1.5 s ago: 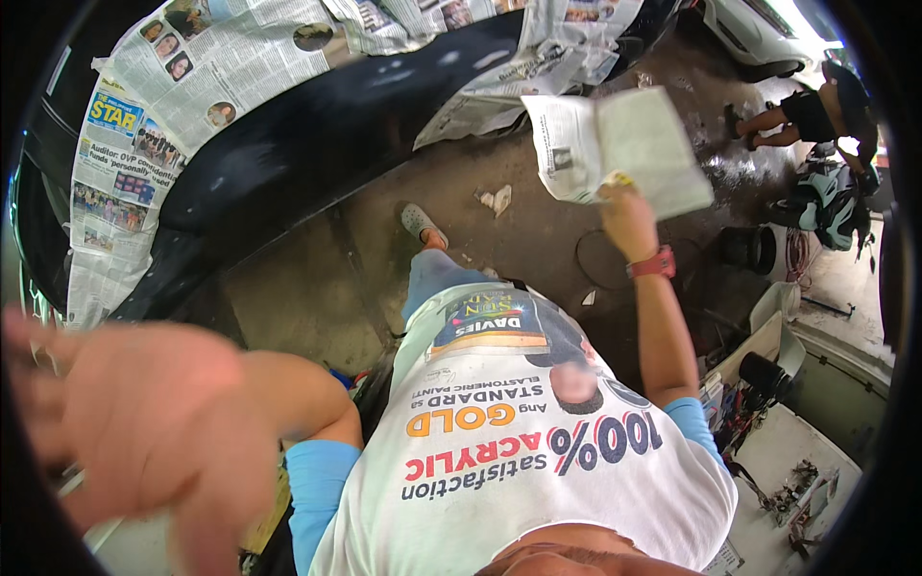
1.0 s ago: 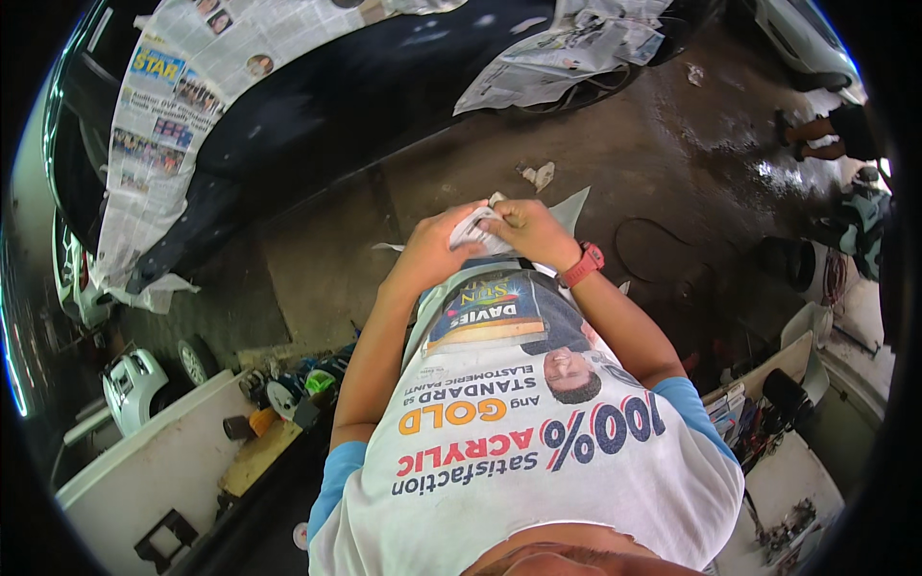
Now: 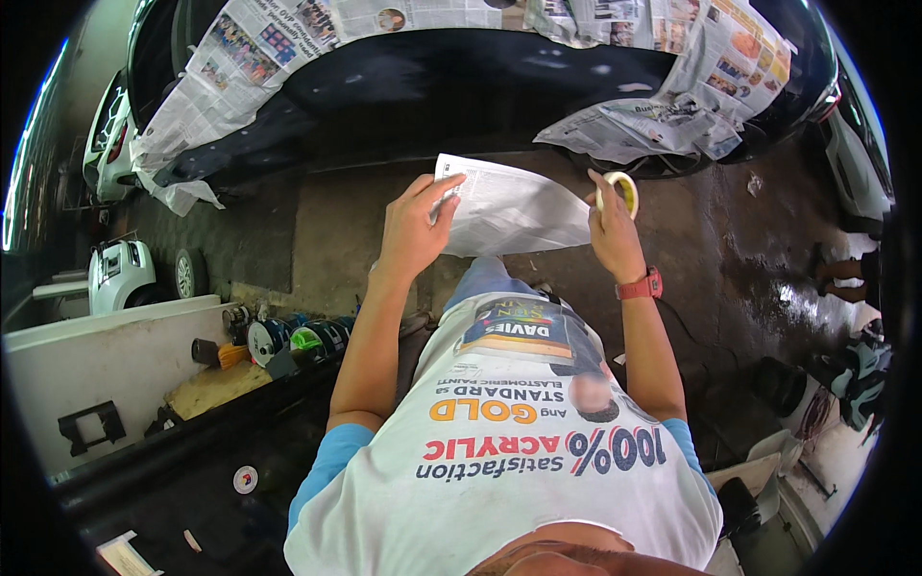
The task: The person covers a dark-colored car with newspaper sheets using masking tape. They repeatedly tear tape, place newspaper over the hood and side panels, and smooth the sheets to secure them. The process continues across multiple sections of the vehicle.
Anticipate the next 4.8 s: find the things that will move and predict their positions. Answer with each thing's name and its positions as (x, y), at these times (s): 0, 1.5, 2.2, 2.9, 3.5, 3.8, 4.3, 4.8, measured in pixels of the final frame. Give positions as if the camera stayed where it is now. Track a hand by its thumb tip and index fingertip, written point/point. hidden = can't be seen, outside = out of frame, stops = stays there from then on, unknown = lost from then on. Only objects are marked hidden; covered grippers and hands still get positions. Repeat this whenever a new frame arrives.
loose newspaper sheet: (511, 209) (497, 205) (504, 234) (510, 249) (508, 249) (507, 249) (497, 248) (497, 246)
masking tape roll: (618, 196) (530, 194) (546, 230) (549, 243) (546, 245) (544, 244) (535, 250) (534, 248)
left hand: (450, 201)/(464, 184) (487, 194)/(495, 180) (513, 239)/(515, 226) (512, 247)/(514, 240) (511, 251)/(514, 243) (510, 252)/(513, 243) stops
right hand: (590, 210)/(593, 174) (509, 191)/(525, 192) (524, 231)/(539, 231) (524, 243)/(540, 249) (524, 247)/(539, 252) (525, 247)/(538, 252) (517, 253)/(530, 255) (516, 253)/(530, 258)

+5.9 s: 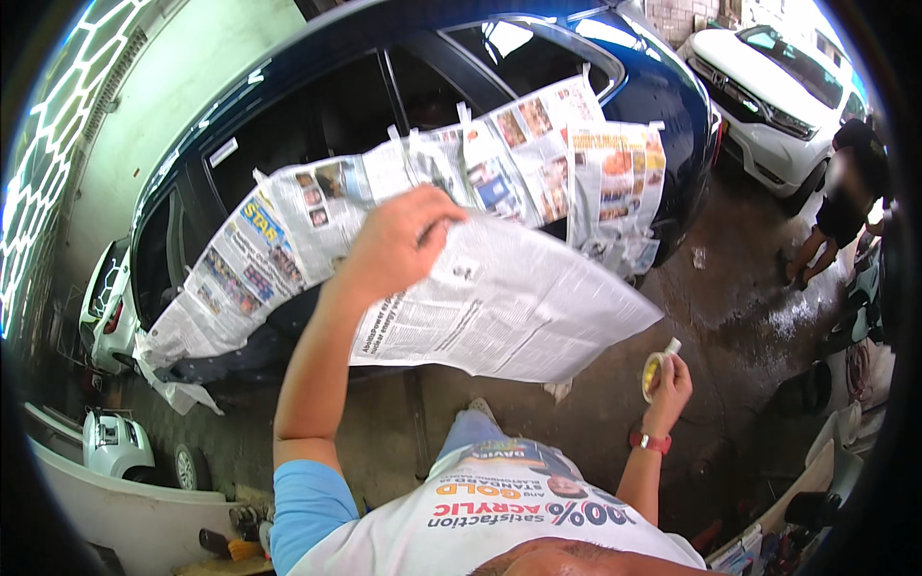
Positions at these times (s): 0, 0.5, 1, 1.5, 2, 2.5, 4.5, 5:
loose newspaper sheet: (497, 302) outside (294, 1) (318, 10) hidden hidden hidden hidden
masking tape roll: (655, 376) (631, 320) (613, 271) (688, 221) (705, 216) (664, 290) (716, 356) (573, 360)
left hand: (442, 227)/(458, 218) outside (258, 58)/(252, 62) (317, 3)/outside outside unknown
right hand: (669, 356)/(665, 353) (644, 301)/(670, 294) (623, 251)/(646, 250) (702, 205)/(716, 207) (715, 204)/(725, 207) (659, 294)/(679, 292) (708, 364)/(711, 348) (572, 371)/(567, 352)

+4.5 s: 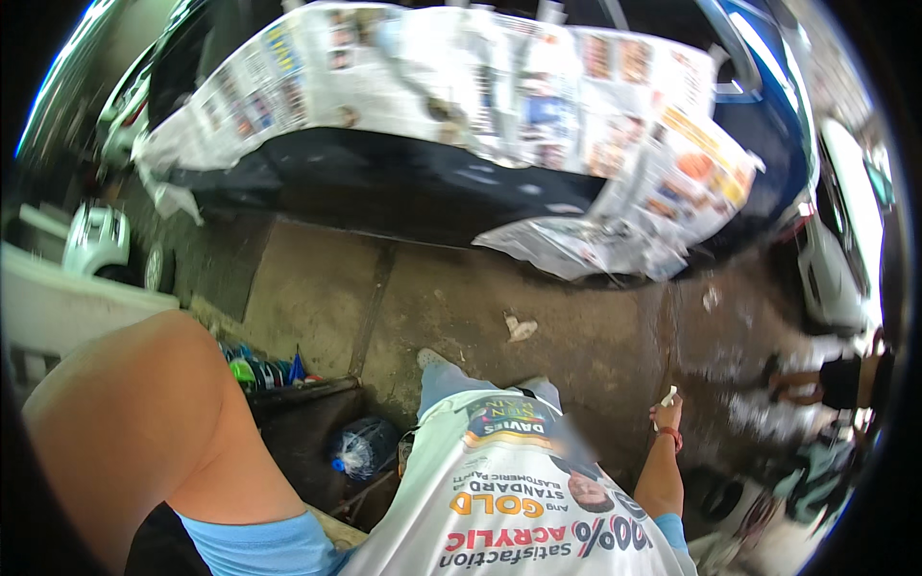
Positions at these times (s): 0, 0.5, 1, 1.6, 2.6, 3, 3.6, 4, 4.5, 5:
masking tape roll: (667, 400) (540, 314) (438, 280) (252, 234) (231, 242) (208, 304) (207, 296) (209, 283) (197, 271) (185, 259)
right hand: (656, 402)/(668, 389) (533, 323)/(538, 302) (435, 289)/(438, 278) (252, 239)/(253, 231) (224, 250)/(234, 245) (203, 302)/(212, 307) (200, 298)/(211, 300) (204, 283)/(214, 282) (189, 301)/(195, 304) (182, 256)/(189, 262)

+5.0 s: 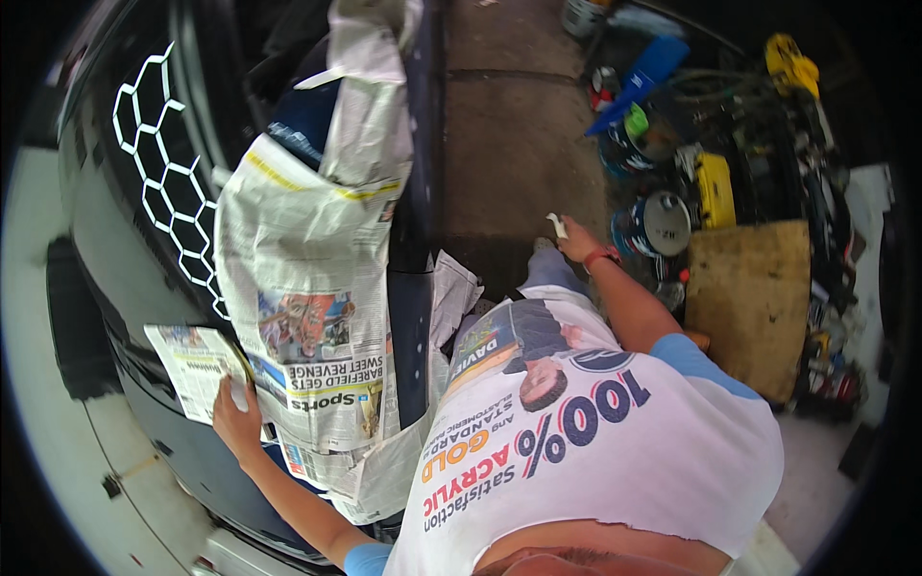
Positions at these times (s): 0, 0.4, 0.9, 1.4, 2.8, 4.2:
masking tape roll: (559, 228) (584, 268) (599, 246) (591, 236) (592, 251) (590, 242)
folded stack of newspapers: (202, 370) (203, 380) (173, 427) (203, 407) (211, 380) (208, 380)
left hand: (246, 389)/(226, 378) (223, 396)/(219, 394) (124, 432)/(125, 437) (146, 419)/(143, 426) (230, 415)/(205, 416) (236, 416)/(210, 418)
right hand: (558, 239)/(560, 216) (583, 277)/(587, 263) (597, 253)/(600, 244) (592, 245)/(594, 232) (594, 259)/(595, 250) (591, 250)/(595, 240)

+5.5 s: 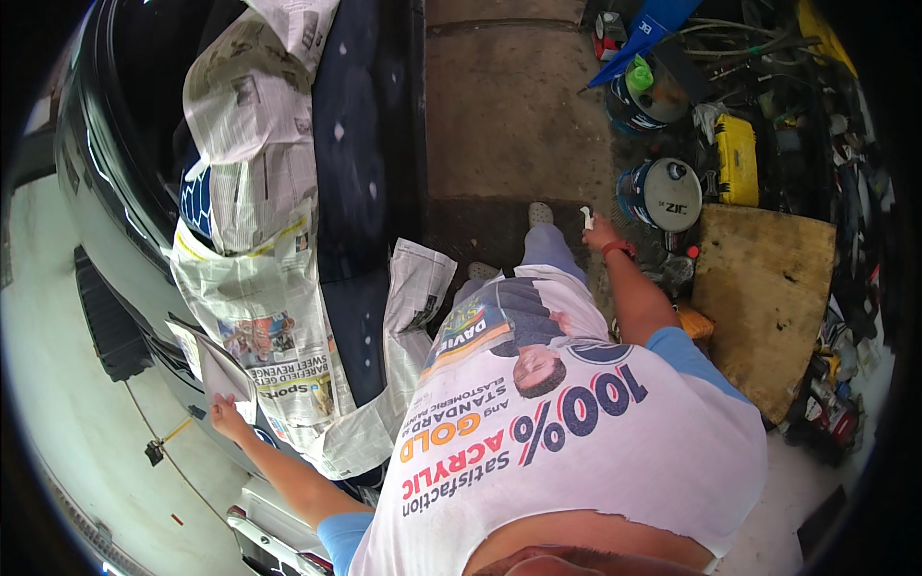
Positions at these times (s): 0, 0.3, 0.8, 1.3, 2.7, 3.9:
masking tape roll: (588, 220) (583, 235) (569, 250) (566, 246) (616, 181) (602, 38)
left hand: (215, 394)/(221, 394) (225, 386)/(234, 393) (229, 388)/(233, 388) (234, 383)/(240, 385) (454, 344)/(449, 344) (427, 60)/(422, 65)
right hand: (582, 232)/(589, 220) (578, 247)/(586, 233) (563, 260)/(571, 247) (559, 257)/(564, 239) (615, 190)/(620, 170) (596, 40)/(604, 36)

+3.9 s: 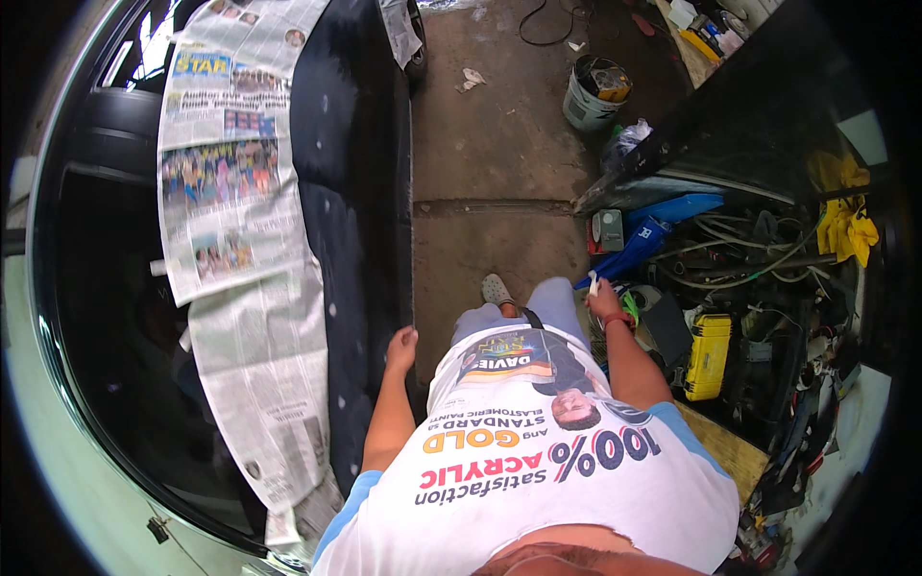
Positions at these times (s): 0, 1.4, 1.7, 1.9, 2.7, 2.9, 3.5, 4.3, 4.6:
loose newspaper sheet: hidden hidden hidden hidden hidden hidden (339, 18) outside outside
masking tape roll: (594, 287) (515, 36) hidden hidden hidden hidden outside (438, 1) outside
right hand: (587, 295)/(596, 278) (512, 41)/(516, 34) (506, 21)/(509, 19) (484, 2)/outside outside outside outside outside/(458, 2) outside

